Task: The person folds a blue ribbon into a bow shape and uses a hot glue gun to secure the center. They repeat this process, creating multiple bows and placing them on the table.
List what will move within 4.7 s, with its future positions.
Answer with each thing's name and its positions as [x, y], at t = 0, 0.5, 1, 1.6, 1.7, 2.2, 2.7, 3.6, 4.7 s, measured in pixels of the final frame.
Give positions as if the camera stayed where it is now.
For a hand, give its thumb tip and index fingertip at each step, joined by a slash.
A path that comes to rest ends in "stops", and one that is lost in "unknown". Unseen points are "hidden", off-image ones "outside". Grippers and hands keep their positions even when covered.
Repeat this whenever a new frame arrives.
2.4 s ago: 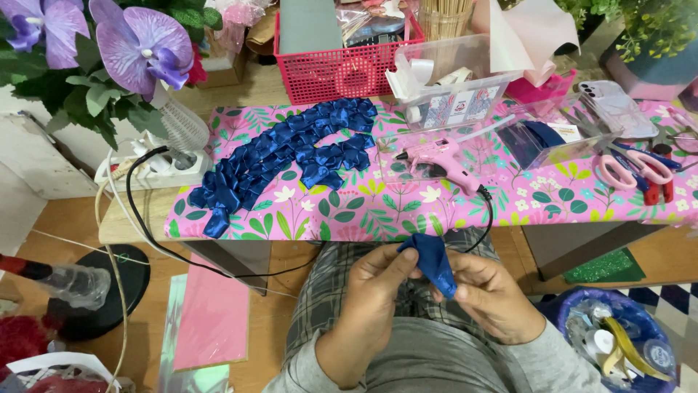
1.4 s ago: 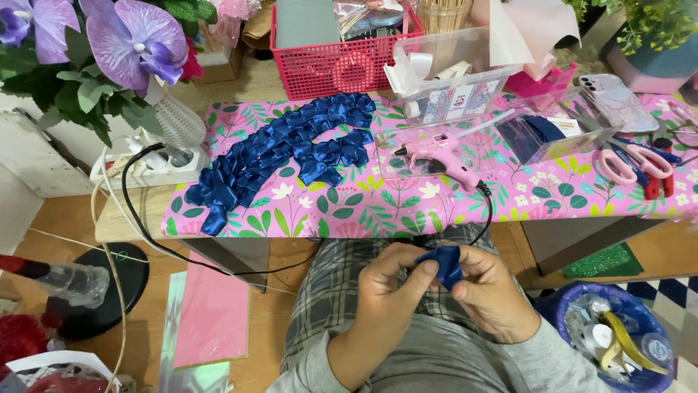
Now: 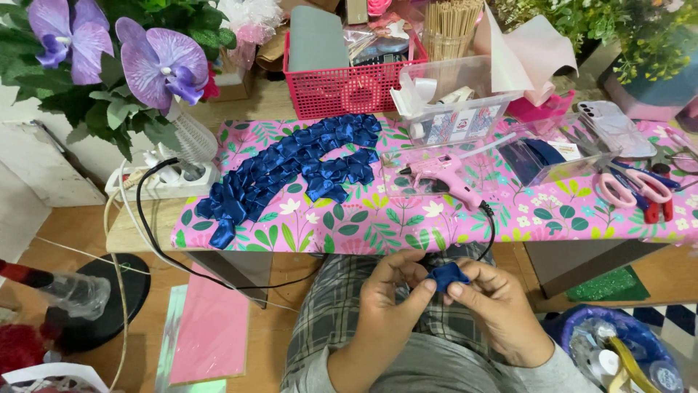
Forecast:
pink hot glue gun: [449, 176] [449, 176] [449, 176] [449, 176] [449, 176] [449, 176] [449, 176] [449, 176] [423, 162]
blue satin ribbon piece: [447, 276] [505, 252] [468, 272] [389, 227] [353, 182] [337, 185] hidden hidden hidden
blue satin ribbon piece: hidden hidden hidden hidden hidden hidden hidden [533, 126] [377, 240]
left hand: [431, 282]/[424, 257] [295, 247]/[278, 222] [405, 289]/[371, 226] [374, 237]/[366, 208] [345, 203]/[336, 179] [325, 191]/[318, 171] [351, 204]/[332, 181] [361, 219]/[359, 205] [365, 231]/[359, 216]
right hand: [451, 287]/[452, 297] [516, 263]/[522, 264] [477, 280]/[485, 287] [471, 281]/[462, 260] [471, 281]/[463, 264] [478, 273]/[470, 262] [541, 132]/[545, 129] [536, 125]/[545, 138] [421, 175]/[440, 170]

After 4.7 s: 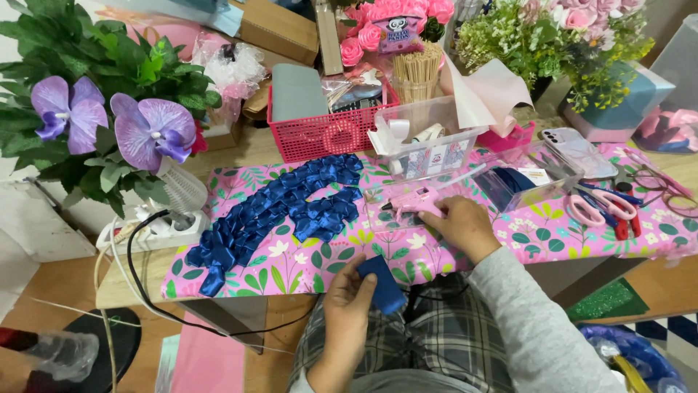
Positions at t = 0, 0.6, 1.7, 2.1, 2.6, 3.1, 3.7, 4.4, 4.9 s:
pink hot glue gun: [421, 203] [495, 257] [483, 332] [482, 330] [494, 321] [497, 321] [494, 308] [499, 334] [501, 323]
blue satin ribbon piece: [383, 284] [397, 287] [423, 314] [422, 318] [420, 314] [420, 316] [420, 316] [398, 299] [420, 314]
left hand: [371, 276]/[363, 261] [386, 275]/[379, 266] [421, 305]/[418, 294] [420, 307]/[417, 297] [416, 302]/[411, 287] [414, 303]/[407, 290] [413, 302]/[409, 291] [389, 284]/[381, 259] [413, 300]/[409, 279]
right hand: [419, 215]/[437, 207] [474, 288]/[463, 270] [447, 342]/[441, 305] [446, 339]/[444, 316] [456, 333]/[479, 340] [458, 333]/[481, 340] [463, 321]/[483, 327] [458, 348]/[477, 350] [460, 337]/[485, 345]

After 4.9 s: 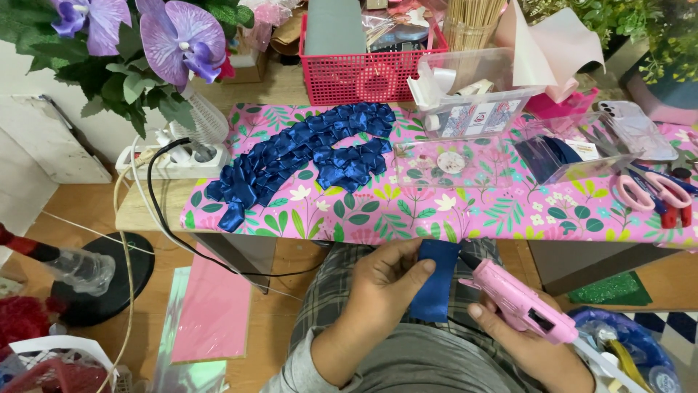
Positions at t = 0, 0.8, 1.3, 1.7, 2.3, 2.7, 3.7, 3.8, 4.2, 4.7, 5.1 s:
pink hot glue gun: [519, 300] [517, 290] [473, 332] [467, 332] [468, 330] [485, 324] [469, 304] [470, 283] [465, 171] stops
blue satin ribbon piece: [435, 281] [433, 284] [421, 262] [423, 263] [423, 263] [415, 261] [407, 260] [401, 257] [398, 257] [414, 268] [444, 281]
left hand: [430, 265]/[428, 243] [429, 271]/[424, 252] [410, 246]/[410, 232] [412, 250]/[414, 233] [413, 252]/[415, 233] [405, 246]/[405, 228] [395, 245]/[392, 224] [390, 243]/[386, 222] [387, 245]/[383, 224] [406, 253]/[402, 229] [434, 272]/[433, 252]
right hand: [471, 308]/[496, 319] [478, 297]/[482, 275] [439, 340]/[458, 341] [433, 341]/[450, 339] [434, 340]/[459, 345] [445, 332]/[436, 309] [450, 324]/[458, 306] [460, 310]/[473, 279] [467, 189]/[483, 182] [461, 236]/[444, 218] [464, 263]/[468, 255]

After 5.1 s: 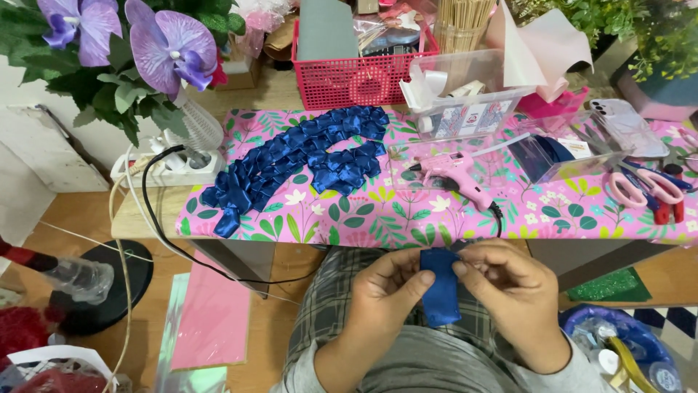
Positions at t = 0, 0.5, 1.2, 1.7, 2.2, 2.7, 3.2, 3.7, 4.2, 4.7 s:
left hand: [430, 277]/[428, 257] [430, 278]/[429, 263] [434, 280]/[435, 263] [442, 289]/[444, 273] [445, 288]/[447, 281] [447, 292]/[450, 281] [448, 292]/[450, 282] [447, 293]/[439, 299] [430, 275]/[425, 289] [430, 279]/[425, 284]
right hand: [459, 267]/[463, 259] [452, 275]/[445, 261] [468, 270]/[453, 264] [458, 276]/[454, 265] [469, 277]/[459, 272] [472, 286]/[457, 275] [456, 286]/[452, 278] [488, 287]/[464, 246] [464, 297]/[440, 293] [466, 302]/[440, 285]

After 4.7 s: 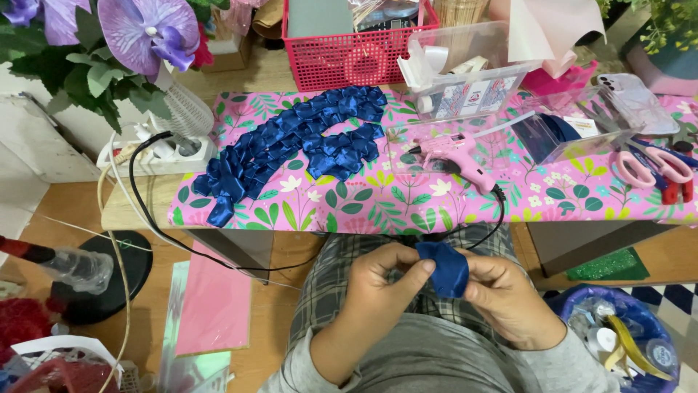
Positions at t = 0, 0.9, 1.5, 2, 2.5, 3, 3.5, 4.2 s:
blue satin ribbon piece: [445, 267] [440, 261] [445, 262] [450, 260] [449, 259] [451, 256] [458, 259] [453, 256]
left hand: [429, 264]/[424, 270] [431, 265]/[425, 272] [437, 273]/[431, 257] [426, 261]/[428, 260] [424, 254]/[426, 257] [426, 257]/[427, 255] [442, 267]/[443, 264] [435, 261]/[434, 266]
right hand: [466, 287]/[440, 270] [467, 271]/[453, 282] [456, 274]/[457, 229] [490, 261]/[461, 229] [484, 268]/[448, 254] [480, 279]/[451, 272] [477, 281]/[451, 268] [489, 276]/[449, 247]

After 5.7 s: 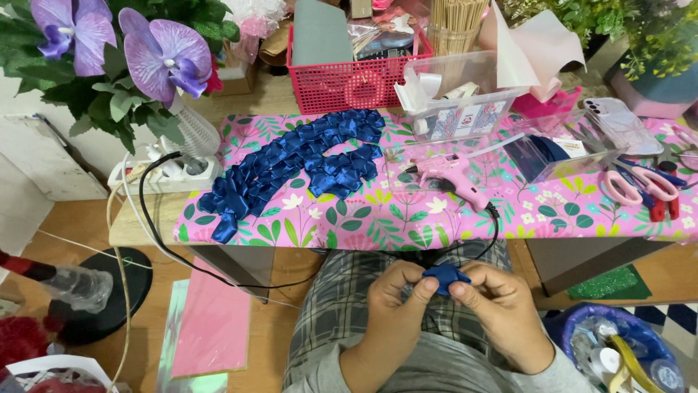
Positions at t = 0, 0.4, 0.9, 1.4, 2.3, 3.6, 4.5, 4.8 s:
pink hot glue gun: [452, 175] [452, 175] [452, 175] [452, 175] [452, 175] [498, 280] [484, 321] [479, 316]
blue satin ribbon piece: [445, 277] [405, 231] [310, 182] hidden hidden hidden hidden hidden
blue satin ribbon piece: hidden hidden hidden [527, 152] [391, 261] [408, 282] [418, 296] [418, 297]
left hand: [433, 279]/[429, 288] [391, 235]/[391, 239] [302, 181]/[302, 177] [296, 183]/[291, 170] [388, 256]/[386, 260] [401, 266]/[406, 251] [414, 284]/[414, 264] [415, 285]/[416, 267]
right hand: [453, 286]/[458, 300] [461, 284]/[466, 227] [550, 141]/[555, 132] [536, 153]/[541, 131] [424, 249]/[422, 227] [482, 312]/[473, 280] [453, 330]/[458, 309] [450, 326]/[456, 298]

